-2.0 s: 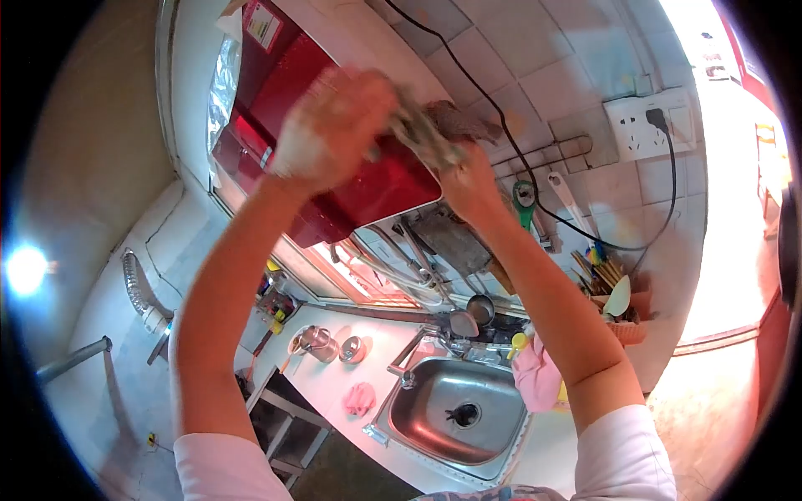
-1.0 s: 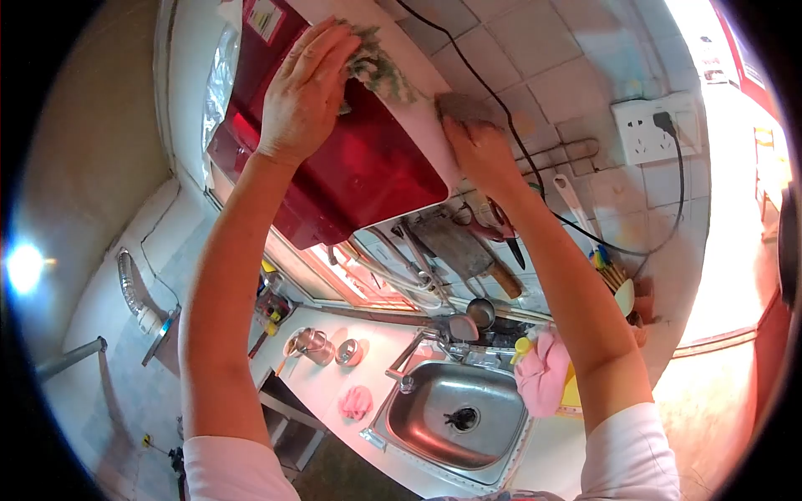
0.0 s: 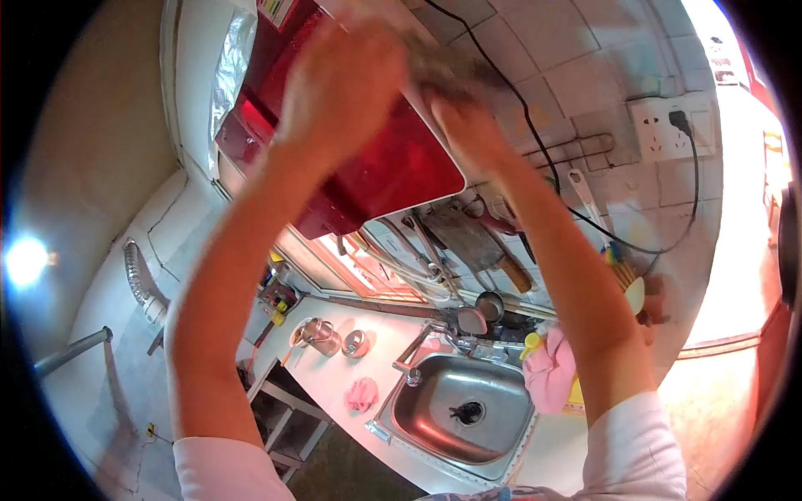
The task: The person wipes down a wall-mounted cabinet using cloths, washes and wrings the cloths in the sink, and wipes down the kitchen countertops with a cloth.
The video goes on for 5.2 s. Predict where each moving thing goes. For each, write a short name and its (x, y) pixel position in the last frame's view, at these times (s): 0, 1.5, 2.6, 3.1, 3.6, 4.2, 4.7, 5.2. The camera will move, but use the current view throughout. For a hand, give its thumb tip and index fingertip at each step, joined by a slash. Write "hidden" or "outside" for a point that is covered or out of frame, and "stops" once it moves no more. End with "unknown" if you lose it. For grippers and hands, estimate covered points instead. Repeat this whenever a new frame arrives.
green patterned cloth: (426, 60) (445, 95) (323, 212) (262, 260) (353, 237) (335, 232) (366, 226) (366, 221)
grey cloth: (454, 90) (483, 173) (402, 226) (416, 214) (428, 202) (426, 198) (415, 210) (404, 222)
left hand: (386, 79)/(390, 58) (410, 84)/(430, 57) (303, 211)/(308, 183) (242, 252)/(237, 233) (340, 240)/(345, 228) (315, 232)/(313, 213) (335, 216)/(338, 194) (333, 219)/(343, 195)
right hand: (431, 104)/(429, 84) (460, 179)/(451, 171) (400, 181)/(398, 171) (377, 190)/(402, 164) (395, 178)/(420, 158) (395, 176)/(427, 163) (390, 181)/(409, 159) (398, 175)/(399, 152)

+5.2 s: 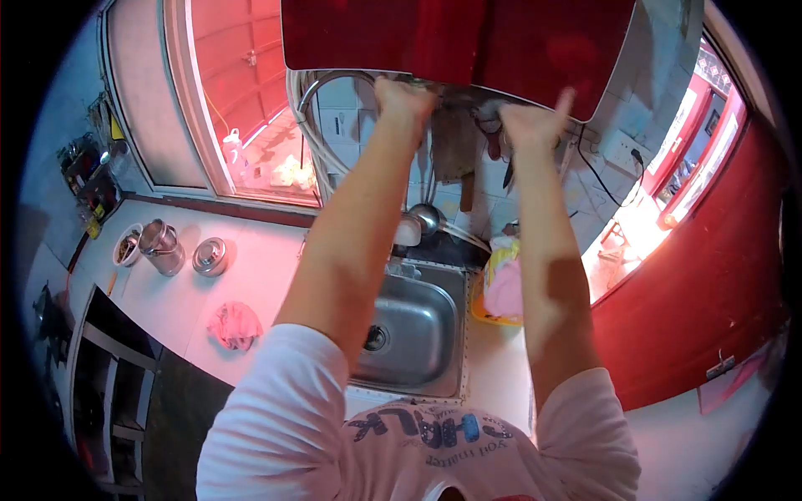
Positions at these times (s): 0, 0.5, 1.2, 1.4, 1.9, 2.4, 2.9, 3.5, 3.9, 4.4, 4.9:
green patterned cloth: (420, 83) (387, 79) (339, 76) (397, 74) (345, 67) (309, 62) outside outside outside outside (408, 15)
grey cloth: (494, 108) (522, 112) (560, 120) (481, 103) (539, 97) (593, 96) (624, 13) (582, 32) outside outside (515, 68)
left hand: (378, 59)/(400, 42) (369, 48)/(393, 36) (311, 61)/(338, 40) (348, 59)/(383, 39) (303, 58)/(331, 45) (334, 58)/(307, 56) (290, 4)/outside outside outside outside (416, 43)/(414, 16)
right hand: (570, 87)/(538, 63) (582, 94)/(562, 64) (603, 116)/(576, 88) (550, 88)/(517, 69) (585, 101)/(561, 87) (578, 92)/(598, 80) (613, 16)/outside (561, 50)/(564, 10) outside outside (491, 75)/(482, 49)

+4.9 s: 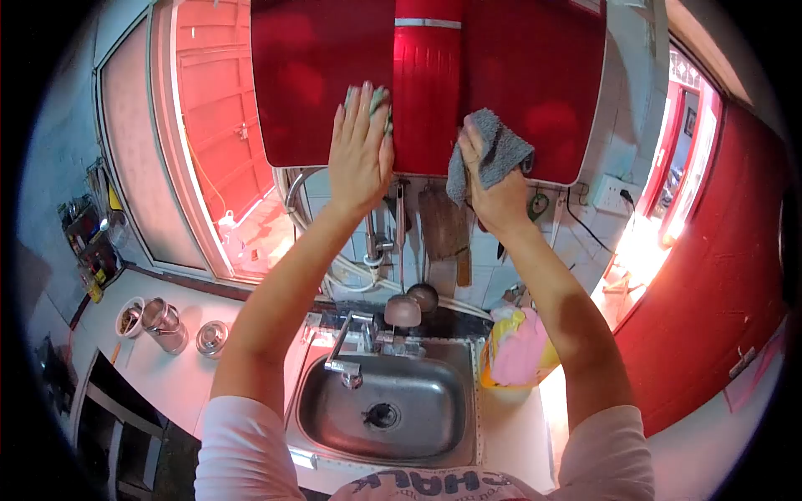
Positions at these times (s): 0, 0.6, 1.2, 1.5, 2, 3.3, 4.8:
green patterned cloth: (380, 105) (388, 42) (404, 150) (276, 159) (386, 396) hidden (347, 397)
grey cloth: (494, 148) (541, 92) (470, 175) (581, 186) (438, 382) (364, 405) (363, 406)
left hand: (391, 136)/(386, 106) (381, 70)/(385, 26) (386, 170)/(402, 134) (273, 172)/(268, 148) (370, 377)/(382, 369) (338, 389)/(355, 389) (338, 380)/(348, 381)
right hand: (470, 159)/(458, 133) (557, 93)/(531, 53) (482, 193)/(462, 159) (592, 193)/(590, 160) (453, 372)/(445, 356) (395, 328)/(401, 339) (351, 393)/(349, 383)

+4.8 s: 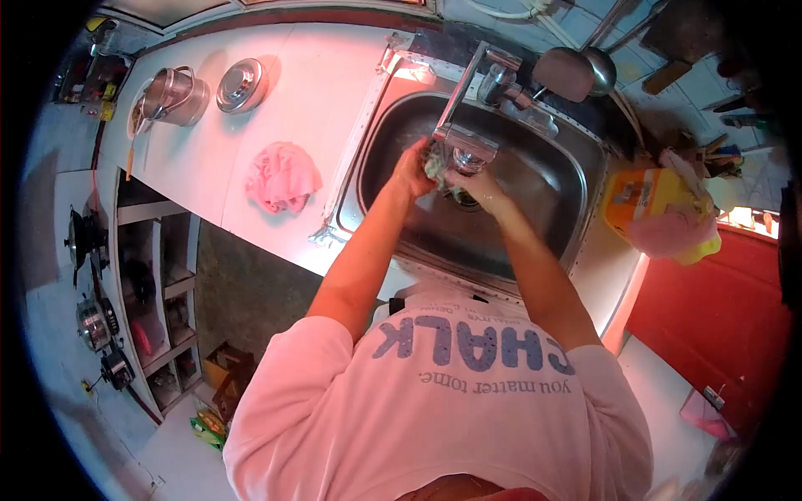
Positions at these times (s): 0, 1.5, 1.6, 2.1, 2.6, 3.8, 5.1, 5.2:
green patterned cloth: (440, 170) (435, 195) (463, 196) (461, 188) (456, 197) (445, 181) stops
grey cloth: (459, 190) hidden hidden (483, 147) hidden hidden hidden hidden
left hand: (429, 139)/(443, 143) (436, 165)/(442, 163) (453, 161)/(467, 166) (459, 159)/(471, 158) (457, 162)/(472, 168) (449, 167)/(459, 153) (444, 151)/(457, 159) (452, 149)/(466, 156)
right hand: (449, 170)/(448, 151) (441, 172)/(449, 178) (467, 150)/(474, 154) (477, 139)/(479, 146) (461, 155)/(466, 161) (457, 170)/(457, 153) (437, 172)/(452, 164) (444, 159)/(458, 153)

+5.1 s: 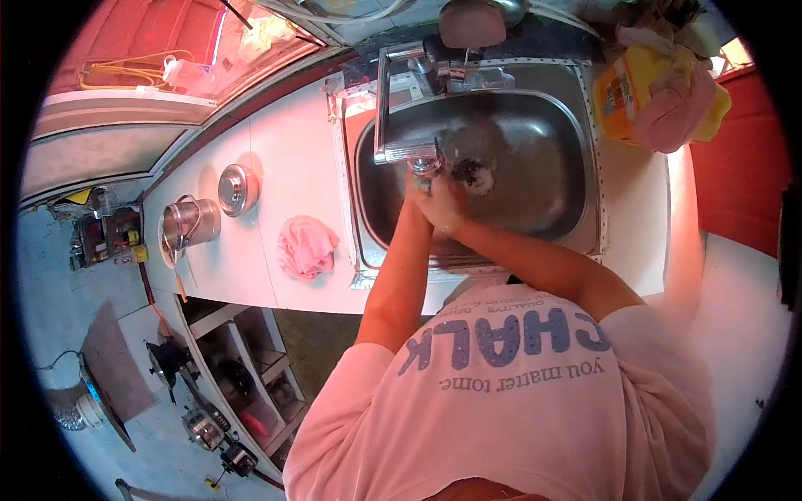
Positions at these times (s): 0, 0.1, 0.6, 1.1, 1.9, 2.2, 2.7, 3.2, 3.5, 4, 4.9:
green patterned cloth: (424, 184) (429, 183) (458, 177) (467, 170) (435, 194) (464, 188) (516, 183) (537, 206) (516, 204) (649, 122) (648, 115)
grey cloth: hidden hidden hidden hidden (432, 213) (465, 207) (498, 208) (523, 212) (538, 215) (673, 150) (670, 142)
left hand: (419, 159)/(433, 159) (427, 152)/(442, 151) (456, 189)/(463, 172) (470, 170)/(466, 161) (400, 181)/(426, 181) (426, 184)/(454, 178) (468, 180)/(474, 166) (499, 204)/(515, 199) (502, 177)/(538, 161) (649, 84)/(690, 96) (649, 81)/(686, 92)
right hand: (421, 182)/(431, 167) (420, 167)/(432, 154) (451, 189)/(444, 152) (447, 178)/(436, 167) (456, 91)/(465, 61) (475, 133)/(470, 120) (555, 170)/(550, 162) (550, 191)/(552, 172) (584, 249)/(576, 213) (706, 84)/(697, 55) (695, 96)/(684, 54)

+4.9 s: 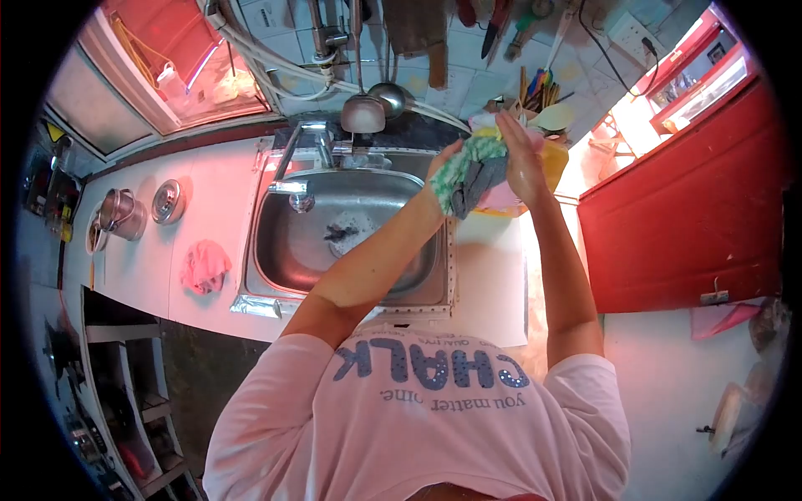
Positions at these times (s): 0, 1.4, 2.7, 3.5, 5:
green patterned cloth: (459, 165) hidden (334, 235) (254, 363) outside
grey cloth: (480, 183) hidden (356, 247) hidden hidden
left hand: (460, 141)/(494, 144) (342, 206)/(361, 204) (327, 219)/(341, 218) (242, 336)/(254, 337) outside
right hand: (513, 150)/(498, 118) (333, 218)/(343, 216) (368, 220)/(357, 223) (236, 389)/(240, 380) outside

